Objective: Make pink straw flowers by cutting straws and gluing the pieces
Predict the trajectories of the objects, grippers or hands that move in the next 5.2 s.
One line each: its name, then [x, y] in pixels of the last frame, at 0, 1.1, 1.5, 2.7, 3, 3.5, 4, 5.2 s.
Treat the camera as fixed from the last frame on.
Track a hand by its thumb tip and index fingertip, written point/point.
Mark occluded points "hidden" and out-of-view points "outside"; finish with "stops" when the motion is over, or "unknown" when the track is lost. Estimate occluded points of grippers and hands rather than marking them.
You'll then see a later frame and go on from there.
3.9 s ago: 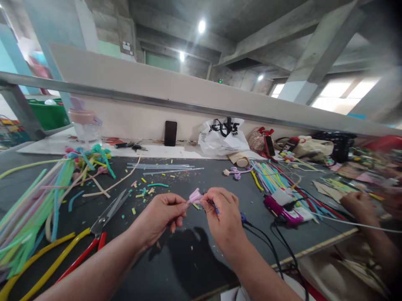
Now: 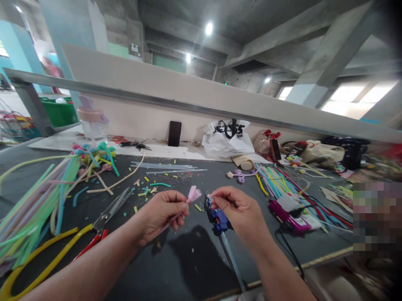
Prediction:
pink straw flower with stem: [193, 195] [189, 189] [189, 189] [191, 192] [190, 190] [186, 189] [185, 186] [192, 193]
blue hot glue gun: [218, 217] [233, 200] hidden [223, 219] [230, 211] [223, 213] [233, 214] [233, 214]
short pink straw piece: hidden [183, 222] [183, 222] [183, 222] [183, 222] [183, 222] [174, 218] hidden
left hand: [190, 205]/[186, 205] [186, 199]/[182, 201] [188, 198]/[183, 199] [190, 201]/[185, 202] [187, 199]/[183, 201] [185, 197]/[181, 199] [184, 195]/[180, 197] [189, 203]/[184, 204]
right hand: [214, 199]/[212, 199] [229, 210]/[228, 195] unknown

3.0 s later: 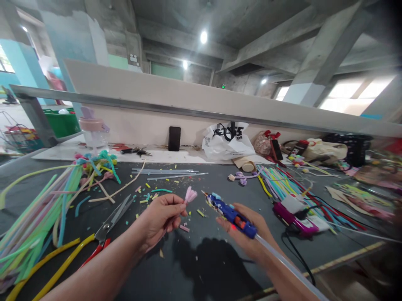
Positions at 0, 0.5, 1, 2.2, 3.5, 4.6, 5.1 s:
pink straw flower with stem: [190, 196] [187, 195] [186, 191] [192, 199] [198, 215] [198, 205] [201, 210]
short pink straw piece: [185, 228] [185, 228] [175, 225] hidden hidden hidden hidden
left hand: [188, 205]/[184, 207] [186, 203]/[182, 205] [185, 201]/[181, 204] [190, 209]/[185, 210] [192, 224]/[193, 225] [194, 216]/[191, 216] [197, 222]/[196, 224]
right hand: [219, 221]/[229, 226] [248, 228]/[232, 212] [185, 228]/[183, 228] [207, 208]/[206, 212] [211, 218]/[202, 222] [196, 217]/[190, 202] [201, 219]/[193, 208]

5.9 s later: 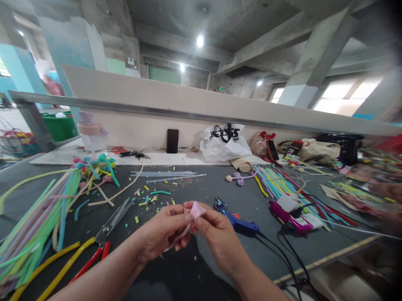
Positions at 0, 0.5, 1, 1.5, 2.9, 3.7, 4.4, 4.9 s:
pink straw flower with stem: [197, 211] [197, 208] [195, 204] [195, 205] [201, 219] [202, 219] [195, 203] [199, 206]
left hand: [193, 214]/[197, 226] [192, 212]/[196, 225] [192, 211]/[190, 220] [194, 212]/[189, 217] [194, 219]/[193, 222] [194, 218]/[194, 220] [192, 210]/[188, 218] [196, 218]/[194, 226]
right hand: [194, 219]/[192, 227] [195, 216]/[189, 212] [196, 216]/[191, 198] [203, 208]/[201, 193] [201, 220]/[200, 221] [200, 222]/[200, 223] [202, 223]/[198, 198] [200, 216]/[195, 219]

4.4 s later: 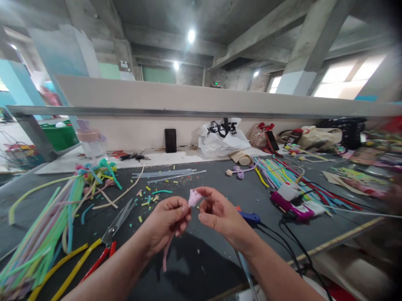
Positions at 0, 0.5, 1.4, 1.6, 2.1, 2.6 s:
pink straw flower with stem: [193, 198] [197, 201] [195, 198] [190, 193] [190, 190] [185, 188]
left hand: [191, 205]/[188, 213] [195, 212]/[194, 220] [195, 208]/[194, 219] [190, 204]/[190, 211] [189, 201]/[189, 208] [188, 197]/[188, 202]
right hand: [200, 217]/[196, 194] [197, 211]/[193, 214] [194, 209]/[189, 218] [200, 202]/[189, 203] [198, 199]/[200, 208] [202, 192]/[210, 209]

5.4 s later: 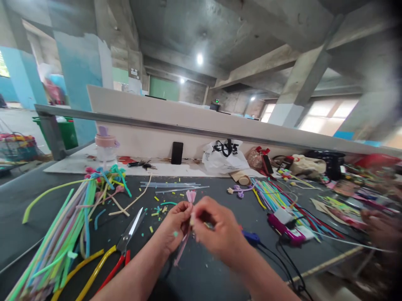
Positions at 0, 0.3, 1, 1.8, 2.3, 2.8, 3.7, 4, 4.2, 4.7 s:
pink straw flower with stem: [191, 197] [192, 195] [194, 197] [205, 209] [209, 215] [202, 207] [202, 205] [230, 241] [227, 238] [204, 205]
blue hot glue gun: [247, 236] [247, 236] [247, 236] [247, 236] [247, 236] [247, 236] [237, 211] [223, 211] [220, 211] [249, 205]
short pink straw piece: hidden [190, 234] [190, 234] [215, 216] [214, 216] [205, 233] stops
left hand: [195, 207]/[193, 210] [195, 205]/[194, 207] [196, 209]/[194, 210] [204, 218]/[202, 220] [209, 224]/[206, 227] [201, 213]/[198, 221] [203, 217]/[201, 220] [227, 250]/[224, 255] [224, 250]/[221, 254] [204, 216]/[201, 219]
right hand: [193, 219]/[194, 223] [204, 220]/[206, 222] [207, 228]/[203, 227] [218, 214]/[217, 217] [217, 217]/[216, 219] [221, 223]/[217, 224] [238, 219]/[238, 203] [226, 219]/[225, 203] [224, 224]/[220, 205] [239, 205]/[235, 205]

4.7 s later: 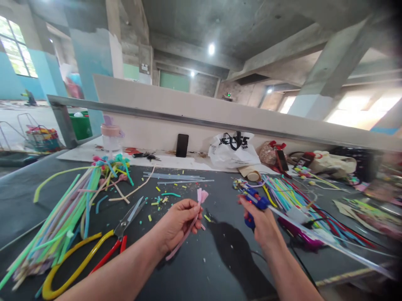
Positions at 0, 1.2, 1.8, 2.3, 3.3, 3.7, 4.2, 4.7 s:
pink straw flower with stem: [202, 196] [198, 193] [197, 193] [193, 190] [201, 196] [201, 196] [199, 194] [207, 204]
blue hot glue gun: [254, 199] [228, 221] [234, 221] [236, 217] [242, 218] stops
short pink straw piece: [203, 227] [203, 227] [203, 227] [203, 227] [201, 217] [202, 214] [205, 215] [215, 211]
left hand: [201, 207]/[199, 211] [198, 203]/[195, 206] [197, 204]/[196, 206] [195, 202]/[192, 203] [201, 208]/[200, 210] [200, 208]/[198, 210] [199, 206]/[197, 208] [206, 215]/[202, 217]
right hand: [243, 199]/[239, 200] [212, 224]/[214, 226] [217, 224]/[221, 229] [246, 231]/[239, 220] [206, 218]/[204, 222] [204, 216]/[206, 217] [208, 216]/[209, 212] [218, 209]/[218, 213]

